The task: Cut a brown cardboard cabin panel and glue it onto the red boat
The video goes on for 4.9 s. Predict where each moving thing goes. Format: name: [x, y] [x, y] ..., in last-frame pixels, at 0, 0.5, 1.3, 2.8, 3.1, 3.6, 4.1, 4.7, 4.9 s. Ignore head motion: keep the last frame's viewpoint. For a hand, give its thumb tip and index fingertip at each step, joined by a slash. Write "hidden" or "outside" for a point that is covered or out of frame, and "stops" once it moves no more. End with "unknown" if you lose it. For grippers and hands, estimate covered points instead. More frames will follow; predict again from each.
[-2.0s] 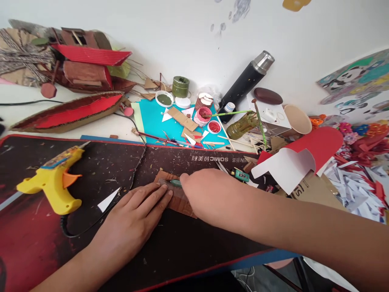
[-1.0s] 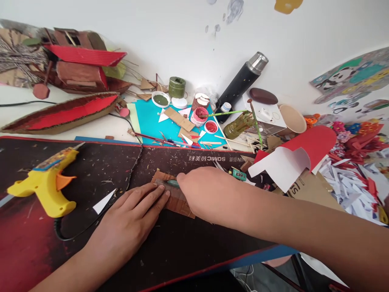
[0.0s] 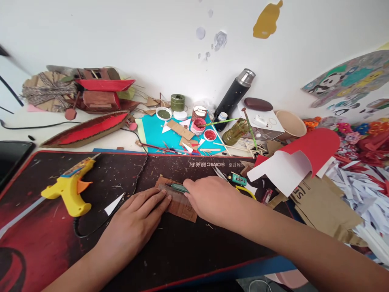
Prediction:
brown cardboard panel: [175, 200] [175, 200] [175, 199] [173, 201] [170, 202] [127, 175] [177, 161] [177, 181] [177, 181]
dark green utility knife: [181, 189] [177, 189] [180, 189] [194, 201] [198, 199] [197, 183] [205, 152] [198, 162] [197, 163]
short metal ruler: [177, 195] [176, 196] [177, 196] [178, 198] [181, 193] [184, 180] [198, 198] stops
left hand: [160, 213]/[171, 198] [160, 214]/[172, 199] [160, 215]/[171, 198] [162, 199]/[169, 173] [162, 200]/[172, 174] [132, 175]/[126, 166] [181, 167]/[177, 154] [175, 166]/[175, 160] [174, 166]/[176, 160]
right hand: [189, 193]/[190, 192] [188, 194]/[185, 192] [191, 196]/[188, 195] [194, 214]/[194, 195] [197, 209]/[198, 199] [194, 191]/[198, 185] [198, 153]/[198, 159] [189, 168]/[195, 173] [189, 169]/[195, 174]

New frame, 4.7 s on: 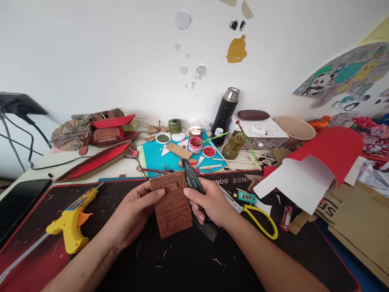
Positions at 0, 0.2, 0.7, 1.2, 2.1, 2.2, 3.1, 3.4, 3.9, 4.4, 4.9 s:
brown cardboard panel: [172, 204] [172, 205] [168, 206] [177, 211] [179, 211] [178, 212] [176, 216] [177, 217] [161, 230] [162, 220] [153, 231]
dark green utility knife: [193, 182] [193, 182] [192, 186] [193, 182] [195, 182] [196, 181] [193, 184] [194, 182] [190, 187] [183, 209] [174, 211]
left hand: [167, 188]/[171, 181] [167, 189]/[172, 182] [168, 185]/[170, 179] [170, 187]/[182, 184] [174, 192]/[179, 183] [174, 191]/[180, 184] [168, 190]/[179, 189] [174, 189]/[180, 186] [169, 204]/[167, 189] [158, 241]/[168, 216] [139, 250]/[156, 230]
right hand: [183, 189]/[192, 194] [183, 190]/[192, 194] [180, 197]/[189, 197] [185, 193]/[190, 196] [187, 190]/[190, 194] [187, 190]/[192, 193] [185, 194]/[190, 197] [184, 191]/[190, 195] [186, 187]/[179, 188] [184, 217]/[185, 218] [179, 218]/[183, 215]

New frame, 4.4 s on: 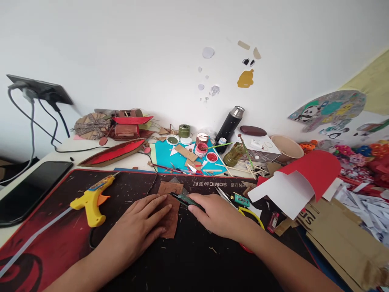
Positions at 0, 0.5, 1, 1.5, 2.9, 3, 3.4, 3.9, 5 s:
brown cardboard panel: [168, 209] [161, 217] stops
dark green utility knife: [189, 201] [179, 203] [177, 202] [173, 200] [177, 201] [176, 201] [175, 201] [180, 204] [187, 199]
left hand: [164, 226]/[174, 207] [148, 232]/[164, 216] [148, 231]/[164, 216] [150, 231]/[164, 215] [150, 231]/[164, 213] [150, 231]/[164, 212] stops
right hand: [190, 207]/[189, 209] [184, 208]/[186, 208] [182, 206]/[185, 206] [186, 207]/[182, 204] [184, 206]/[188, 205] [183, 206]/[186, 204] [182, 205]/[184, 204] [186, 208]/[189, 207] [191, 203]/[197, 205]

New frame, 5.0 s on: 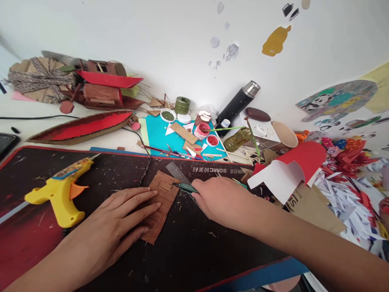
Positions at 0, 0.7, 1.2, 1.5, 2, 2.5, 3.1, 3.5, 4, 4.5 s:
dark green utility knife: [188, 188] [183, 188] [183, 187] [180, 186] [179, 185] [178, 185] [177, 186] [173, 184] [175, 185] [179, 187]
left hand: [149, 227]/[163, 204] [155, 227]/[163, 208] [157, 226]/[165, 205] [156, 227]/[165, 205] [155, 228]/[165, 205] [156, 227]/[166, 202] [157, 225]/[166, 201] [157, 227]/[165, 202] stops
right hand: [194, 193]/[198, 194] [192, 192]/[193, 192] [191, 192]/[193, 190] [188, 191]/[191, 189] [186, 190]/[189, 188] [185, 190]/[187, 187] [185, 190]/[186, 187] [185, 192]/[182, 187] [194, 197]/[184, 186] [197, 199]/[188, 188]

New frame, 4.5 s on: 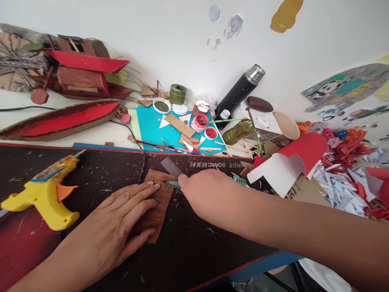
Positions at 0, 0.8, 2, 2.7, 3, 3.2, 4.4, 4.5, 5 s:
brown cardboard panel: [156, 206] [154, 207] [150, 209] [159, 217] [162, 220] [163, 224] [188, 221] [191, 220] [192, 236]
dark green utility knife: [175, 184] [171, 184] [178, 178] [184, 176] [186, 175] [190, 175] [206, 183] [208, 183] [212, 184]
left hand: [152, 228]/[158, 202] [154, 228]/[159, 203] [153, 227]/[152, 181] [159, 198]/[155, 169] [158, 198]/[161, 167] [158, 200]/[163, 175] [182, 201]/[173, 183] [185, 199]/[176, 185] [196, 201]/[177, 207]
right hand: [195, 197]/[185, 185] [194, 197]/[188, 191] [174, 192]/[178, 187] [179, 190]/[181, 188] [180, 188]/[182, 184] [183, 187]/[184, 182] [198, 197]/[194, 193] [200, 199]/[194, 193] [207, 202]/[199, 195]

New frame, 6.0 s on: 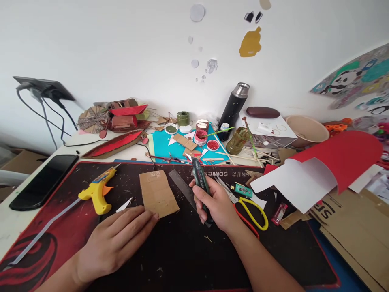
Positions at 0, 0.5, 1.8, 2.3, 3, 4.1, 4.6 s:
dark green utility knife: [202, 183] [189, 189] [190, 198] [183, 199] stops
left hand: [135, 227]/[160, 220] [162, 217]/[166, 216] [158, 215]/[167, 204] [160, 213]/[170, 203] stops
right hand: [193, 186]/[191, 187] [182, 196]/[182, 195] [188, 205]/[183, 193] [185, 206]/[185, 199] [185, 207]/[185, 200] [185, 205]/[188, 204] [187, 207]/[190, 207]

